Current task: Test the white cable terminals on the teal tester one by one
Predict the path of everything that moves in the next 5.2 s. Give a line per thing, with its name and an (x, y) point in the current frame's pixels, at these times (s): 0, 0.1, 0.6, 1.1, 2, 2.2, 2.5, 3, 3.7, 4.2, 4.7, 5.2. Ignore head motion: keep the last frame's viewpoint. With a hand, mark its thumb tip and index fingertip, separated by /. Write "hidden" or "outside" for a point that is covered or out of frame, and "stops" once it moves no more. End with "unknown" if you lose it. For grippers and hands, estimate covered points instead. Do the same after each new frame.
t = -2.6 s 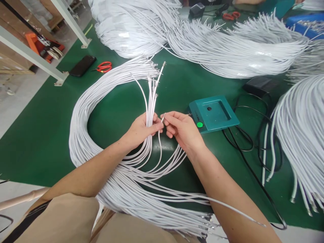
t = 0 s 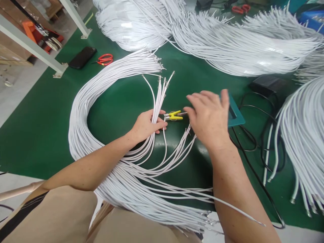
white cable: (166, 142) (166, 143) (159, 123) hidden hidden hidden hidden hidden hidden hidden hidden hidden
white cable: hidden hidden hidden (161, 132) (162, 141) stops
left hand: (168, 124)/(165, 114) (168, 124)/(166, 114) (163, 120)/(161, 114) (167, 128)/(165, 118) (167, 122)/(158, 118) (168, 122)/(159, 117) (167, 122)/(158, 117) (167, 123)/(167, 109) (165, 121)/(166, 105) (165, 122)/(167, 116) (165, 122)/(166, 113) (164, 120)/(163, 111)
right hand: (188, 109)/(186, 97) (196, 105)/(200, 90) (152, 140)/(156, 144) (167, 115)/(167, 123) (162, 115)/(167, 118) (167, 113)/(164, 116) (166, 116)/(163, 109) (164, 117)/(166, 117) (166, 117)/(163, 112) (168, 121)/(170, 122) (167, 117)/(165, 122) (179, 113)/(176, 114)

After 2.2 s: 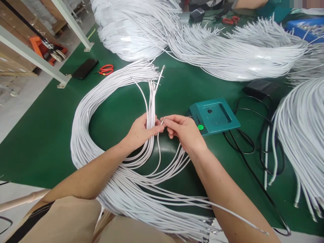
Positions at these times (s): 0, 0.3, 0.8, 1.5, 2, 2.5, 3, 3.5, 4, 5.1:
left hand: (165, 127)/(157, 123) (165, 127)/(156, 123) (164, 129)/(165, 115) (163, 126)/(163, 111) (162, 127)/(165, 121) (162, 127)/(163, 118) (161, 126)/(161, 117) (163, 126)/(162, 118) (165, 131)/(166, 122) (163, 128)/(163, 118)
right hand: (163, 119)/(162, 122) (163, 122)/(160, 115) (161, 123)/(163, 123) (163, 123)/(160, 118) (165, 126)/(167, 127) (164, 123)/(163, 127) (176, 119)/(173, 119) (181, 121)/(176, 124) (164, 122)/(165, 127) (181, 120)/(175, 123)

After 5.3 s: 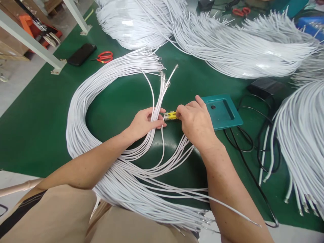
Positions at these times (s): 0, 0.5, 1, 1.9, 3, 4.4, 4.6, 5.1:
bunch of white cables: (154, 118) (155, 118) (148, 116) (147, 112) (152, 119) (152, 118) (152, 118) (154, 119)
white cable: hidden hidden hidden (160, 135) (165, 141) (162, 141) (164, 141) (165, 142)
left hand: (165, 122)/(165, 112) (165, 123)/(165, 113) (161, 118)/(159, 106) (159, 111)/(153, 107) (167, 121)/(157, 117) (162, 120)/(164, 110) (164, 121)/(163, 111) (166, 124)/(165, 113)
right hand: (186, 114)/(178, 118) (193, 107)/(194, 97) (157, 132)/(158, 136) (158, 126)/(163, 133) (167, 113)/(165, 103) (171, 115)/(169, 114) (183, 113)/(179, 115) (184, 112)/(179, 116)

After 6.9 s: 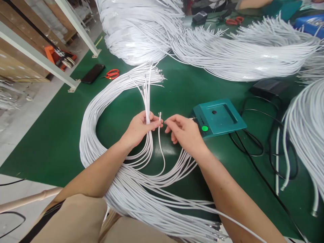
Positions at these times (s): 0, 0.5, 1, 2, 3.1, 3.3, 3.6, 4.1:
bunch of white cables: (148, 122) (152, 126) (151, 126) (153, 129) (156, 126) (157, 126) (158, 127) (152, 128)
white cable: (159, 143) (162, 148) (163, 147) (165, 148) (166, 149) (167, 149) (168, 150) (165, 150)
left hand: (162, 123)/(151, 121) (166, 128)/(157, 127) (165, 126)/(154, 126) (165, 130)/(168, 119) (166, 128)/(166, 120) (167, 129)/(166, 121) (168, 130)/(167, 122) (164, 129)/(162, 119)
right hand: (165, 123)/(165, 128) (164, 121)/(164, 124) (167, 120)/(161, 121) (171, 115)/(167, 121) (187, 120)/(181, 125) (188, 121)/(181, 126) (193, 113)/(195, 103) (168, 144)/(163, 146)

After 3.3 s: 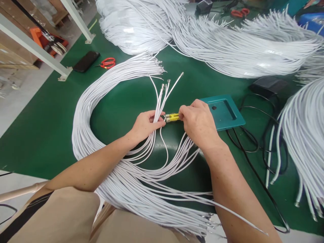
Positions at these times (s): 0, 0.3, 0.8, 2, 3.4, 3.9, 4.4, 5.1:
bunch of white cables: (155, 120) (156, 121) (151, 121) (162, 137) (158, 123) stops
white cable: hidden hidden hidden (189, 130) (170, 150) (161, 149) stops
left hand: (165, 123)/(165, 114) (167, 124)/(166, 115) (163, 122)/(161, 112) (176, 149)/(163, 141) (172, 127)/(163, 124) (173, 125)/(160, 123) (171, 124)/(172, 111) (172, 126)/(172, 116)
right hand: (187, 115)/(180, 120) (194, 107)/(197, 96) (167, 138)/(162, 140) (202, 112)/(193, 116) (173, 117)/(169, 119) (175, 120)/(172, 110) (175, 120)/(172, 120) (179, 110)/(170, 123)

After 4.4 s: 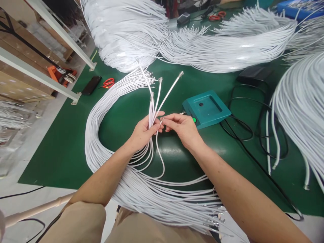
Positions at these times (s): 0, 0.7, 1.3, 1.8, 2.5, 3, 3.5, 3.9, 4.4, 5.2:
bunch of white cables: (151, 126) (152, 127) (150, 127) (151, 125) (150, 124) (152, 124) (153, 125) (153, 125) (149, 126) (145, 121)
white cable: (157, 147) (159, 148) (158, 148) (163, 146) (162, 147) (163, 147) (164, 147) (165, 148) (157, 137) hidden
left hand: (162, 125)/(163, 114) (163, 126)/(163, 118) (161, 125)/(161, 119) (160, 124)/(158, 118) (160, 123)/(159, 115) (161, 124)/(160, 117) (160, 125)/(159, 118) (161, 126)/(159, 119) (157, 121)/(158, 122) (151, 115)/(153, 118)
right hand: (163, 120)/(162, 121) (166, 112)/(162, 124) (166, 122)/(164, 128) (175, 116)/(173, 117) (163, 120)/(161, 122) (164, 118)/(164, 120) (175, 116)/(173, 118) (180, 107)/(181, 97) (155, 155)/(157, 159) (157, 122)/(161, 131)

